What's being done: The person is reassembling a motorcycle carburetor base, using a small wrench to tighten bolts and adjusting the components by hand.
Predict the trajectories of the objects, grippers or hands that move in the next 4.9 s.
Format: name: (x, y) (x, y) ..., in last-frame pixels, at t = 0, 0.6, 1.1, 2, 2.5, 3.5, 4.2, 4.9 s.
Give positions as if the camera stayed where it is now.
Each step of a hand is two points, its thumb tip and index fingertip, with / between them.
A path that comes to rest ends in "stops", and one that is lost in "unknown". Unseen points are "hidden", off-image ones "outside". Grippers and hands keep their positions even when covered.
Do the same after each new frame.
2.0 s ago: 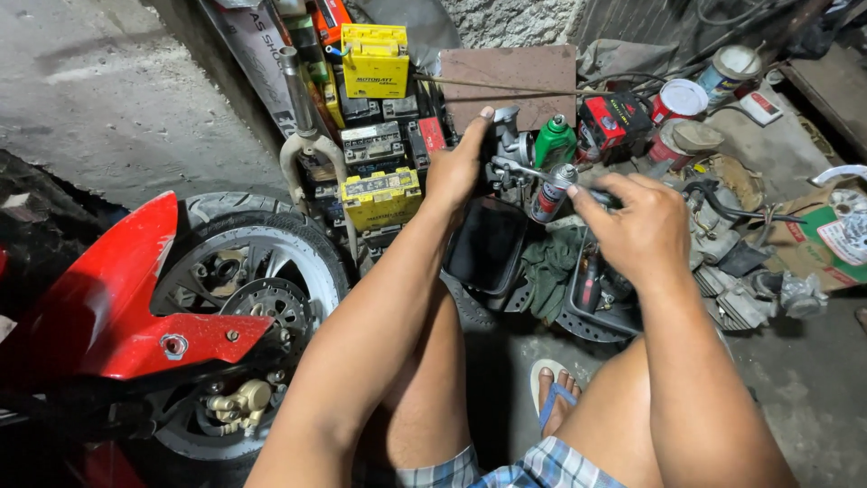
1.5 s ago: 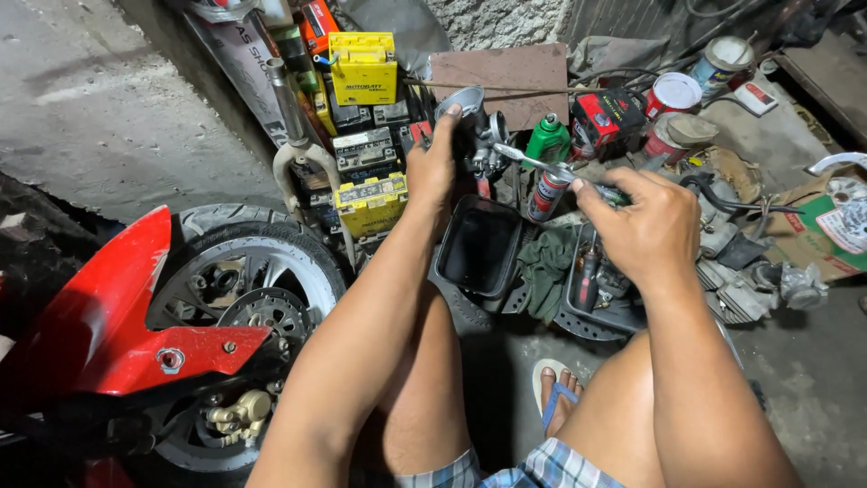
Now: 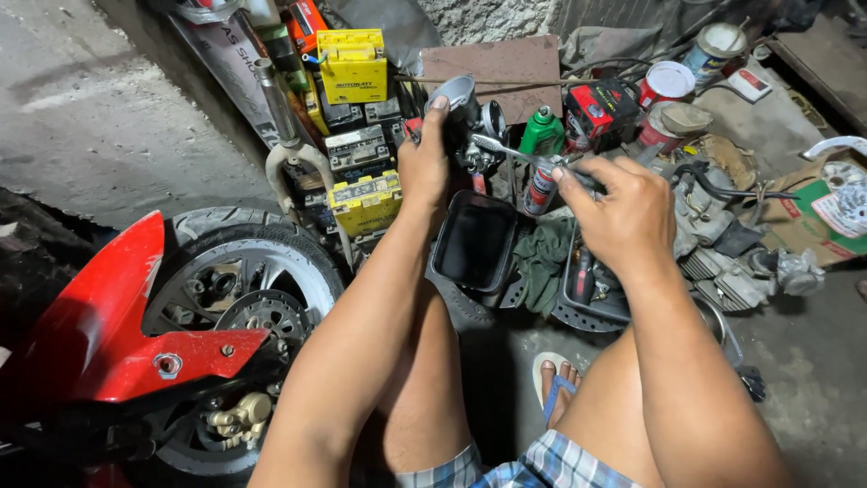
silver metal carburetor body: (465, 123) (449, 108) (454, 109) (466, 126) (470, 127) (472, 135) (476, 138) (485, 150)
green and gray toothbrush: (545, 163) (553, 167) (577, 161) (585, 163) (586, 162) (581, 161) (574, 162) (580, 169)
left hand: (446, 96)/(443, 128) (422, 99)/(423, 99) (418, 94)/(431, 92) (423, 100)/(462, 112) (428, 101)/(464, 110) (431, 102)/(461, 111) (439, 101)/(473, 118) (455, 110)/(470, 127)
right hand: (564, 179)/(574, 175) (569, 182)/(583, 176) (601, 177)/(605, 180) (610, 176)/(626, 167) (605, 175)/(624, 168) (607, 176)/(619, 172) (600, 178)/(612, 170) (590, 178)/(609, 160)

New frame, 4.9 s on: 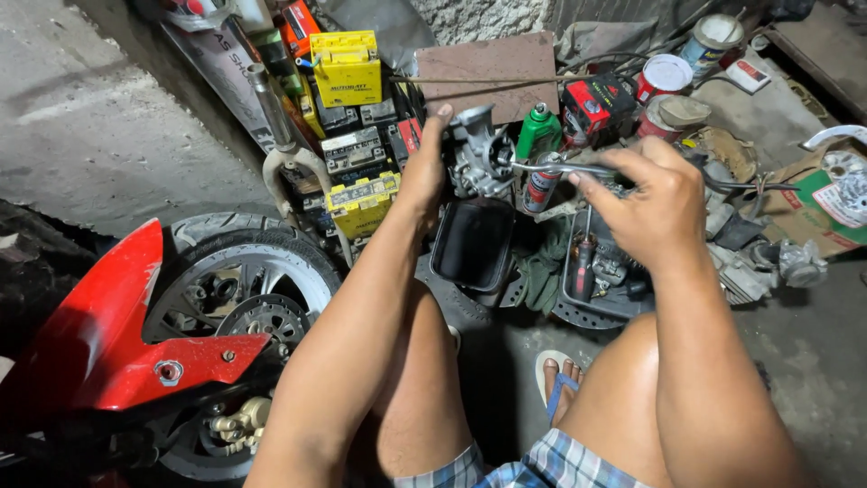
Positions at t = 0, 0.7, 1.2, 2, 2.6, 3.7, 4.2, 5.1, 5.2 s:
silver metal carburetor body: (475, 152) (479, 142) (476, 140) (482, 144) (480, 139) (469, 130) (462, 130) stops
green and gray toothbrush: (572, 168) (563, 176) (562, 176) (569, 178) (561, 183) (563, 170) (537, 220) (528, 228) (529, 236)
left hand: (443, 113)/(460, 128) (465, 106)/(450, 137) (463, 118)/(452, 134) (475, 129)/(463, 133) (475, 127)/(452, 122) (452, 107)/(448, 123) (417, 91)/(454, 108) (406, 92)/(448, 111) (403, 88)/(447, 108)
right hand: (582, 177)/(600, 159) (573, 181)/(603, 202) (568, 188)/(583, 192) (588, 182)/(594, 189) (575, 200)/(582, 198) (579, 187)/(588, 209) (549, 236)/(553, 227) (545, 234)/(557, 235) (546, 239)/(557, 239)

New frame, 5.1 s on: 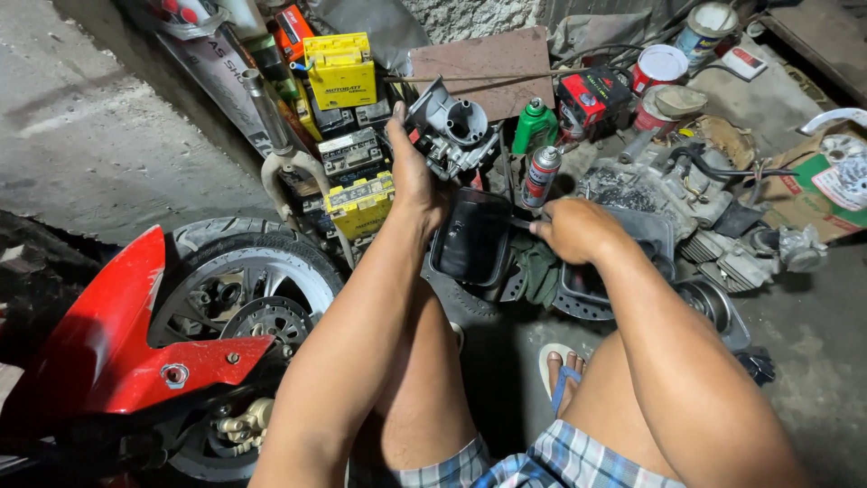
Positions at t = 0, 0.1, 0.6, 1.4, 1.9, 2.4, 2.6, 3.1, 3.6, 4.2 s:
silver metal carburetor body: (451, 131) (448, 129) (448, 129) (448, 132) (447, 130) (444, 134) (454, 136) (473, 139) (473, 147) (461, 140)
green and gray toothbrush: (524, 224) (525, 231) (526, 240) (531, 232) (568, 191) (563, 140) (554, 152) (567, 152) (567, 155) (566, 147)
left hand: (396, 92)/(439, 110) (392, 88)/(438, 107) (393, 89)/(439, 108) (391, 89)/(435, 106) (385, 92)/(430, 112) (388, 110)/(441, 109) (406, 107)/(428, 114) (434, 108)/(443, 138) (457, 120)/(434, 148) (409, 106)/(451, 111)
right hand: (541, 229)/(553, 230) (541, 234)/(553, 234) (545, 240)/(560, 238) (545, 230)/(558, 227) (575, 200)/(578, 193) (586, 157)/(590, 137) (582, 164)/(583, 146) (584, 158)/(597, 145) (578, 159)/(597, 144) (602, 158)/(614, 152)

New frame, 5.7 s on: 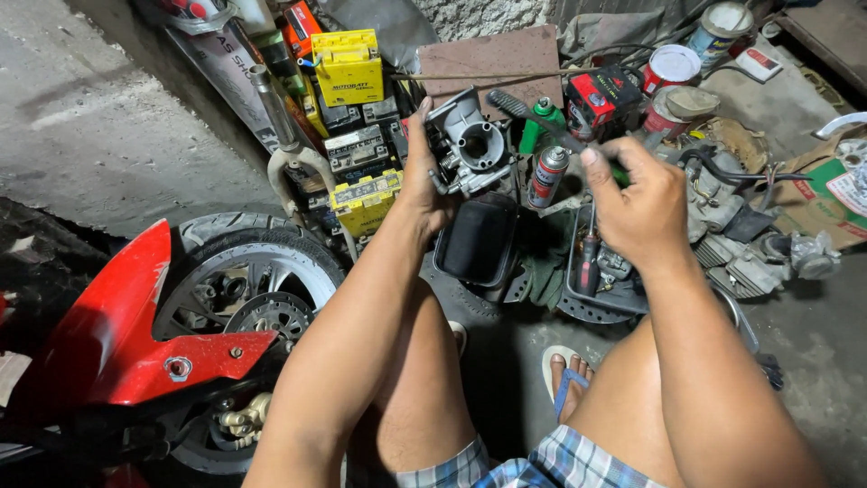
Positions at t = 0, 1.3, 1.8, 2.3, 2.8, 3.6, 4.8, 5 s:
silver metal carburetor body: (469, 142) (488, 169) (490, 169) (488, 171) (488, 173) (494, 176) stops
green and gray toothbrush: (565, 138) (584, 148) (591, 151) (585, 157) (591, 152) (571, 151) (587, 146) (571, 153)
left hand: (430, 95)/(470, 117) (462, 118)/(503, 150) (465, 116)/(505, 150) (464, 119)/(507, 146) (471, 115)/(494, 153) (480, 115)/(504, 152) stops
right hand: (591, 152)/(591, 166) (612, 158)/(619, 151) (618, 162)/(627, 154) (613, 168)/(619, 158) (613, 159)/(618, 163) (591, 156)/(598, 162) (616, 158)/(620, 162) (590, 162)/(598, 164)

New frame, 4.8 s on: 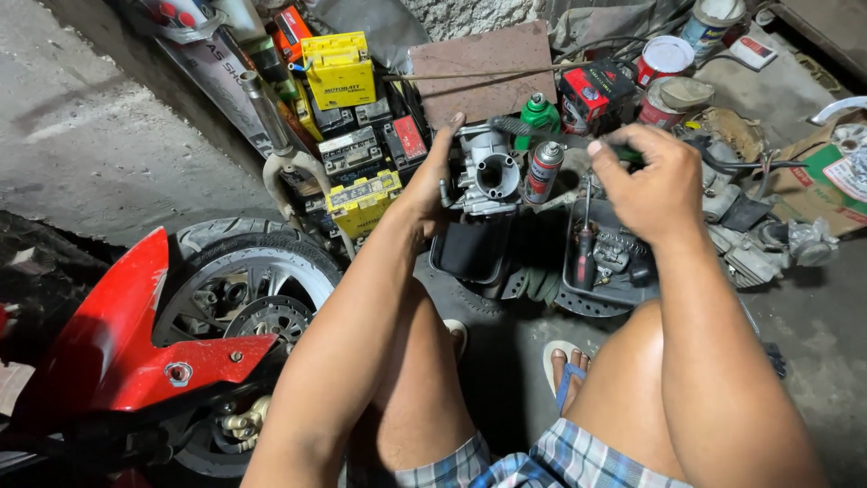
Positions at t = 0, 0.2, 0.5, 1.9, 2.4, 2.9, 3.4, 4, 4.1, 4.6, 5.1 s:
silver metal carburetor body: (485, 169) (487, 169) (483, 168) (483, 163) (482, 160) (481, 158) (482, 154) (478, 153) (478, 152) (484, 154) (469, 139)
green and gray toothbrush: (572, 138) (556, 146) (563, 140) (550, 149) (541, 163) (539, 161) (545, 157) (560, 152) (561, 149) (564, 155) (542, 158)
left hand: (461, 110)/(482, 144) (465, 109)/(486, 145) (463, 107)/(482, 142) (444, 116)/(457, 145) (452, 111)/(454, 149) (445, 116)/(454, 136) (449, 114)/(461, 153) (450, 117)/(429, 158) (449, 117)/(433, 157) (456, 121)/(429, 151) (442, 114)/(435, 149)
right hand: (601, 150)/(605, 153) (575, 154)/(584, 156) (592, 151)/(598, 154) (576, 154)/(598, 146) (553, 165)/(581, 158) (559, 164)/(579, 152) (565, 159)/(588, 147) (584, 155)/(611, 143) (588, 155)/(618, 141) (592, 156)/(621, 142) (562, 164)/(587, 158)

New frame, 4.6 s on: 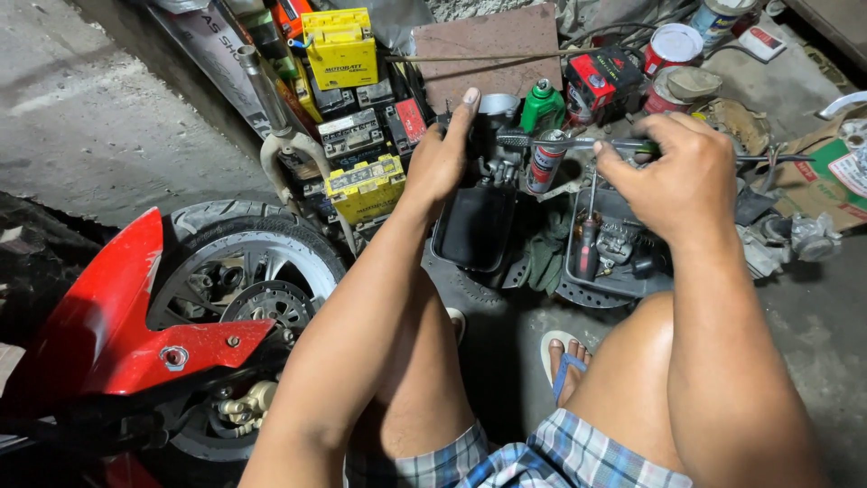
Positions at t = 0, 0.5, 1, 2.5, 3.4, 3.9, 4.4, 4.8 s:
silver metal carburetor body: (496, 140) (481, 123) (464, 112) (469, 107) (470, 108) (469, 108) (467, 107) (457, 113)
green and gray toothbrush: (580, 142) (557, 145) (564, 138) (549, 157) (556, 152) (558, 149) (543, 142) (566, 135)
left hand: (470, 103)/(438, 134) (456, 95)/(444, 133) (416, 85)/(441, 92) (414, 97)/(433, 85) (426, 93)/(439, 89) (422, 93)/(437, 90) (414, 90)/(443, 85) (396, 87)/(452, 88)
right hand: (608, 144)/(639, 131) (578, 151)/(604, 146) (590, 147)/(611, 137) (572, 165)/(592, 152) (579, 160)/(606, 151) (584, 158)/(605, 142) (570, 151)/(587, 142) (593, 142)/(619, 136)

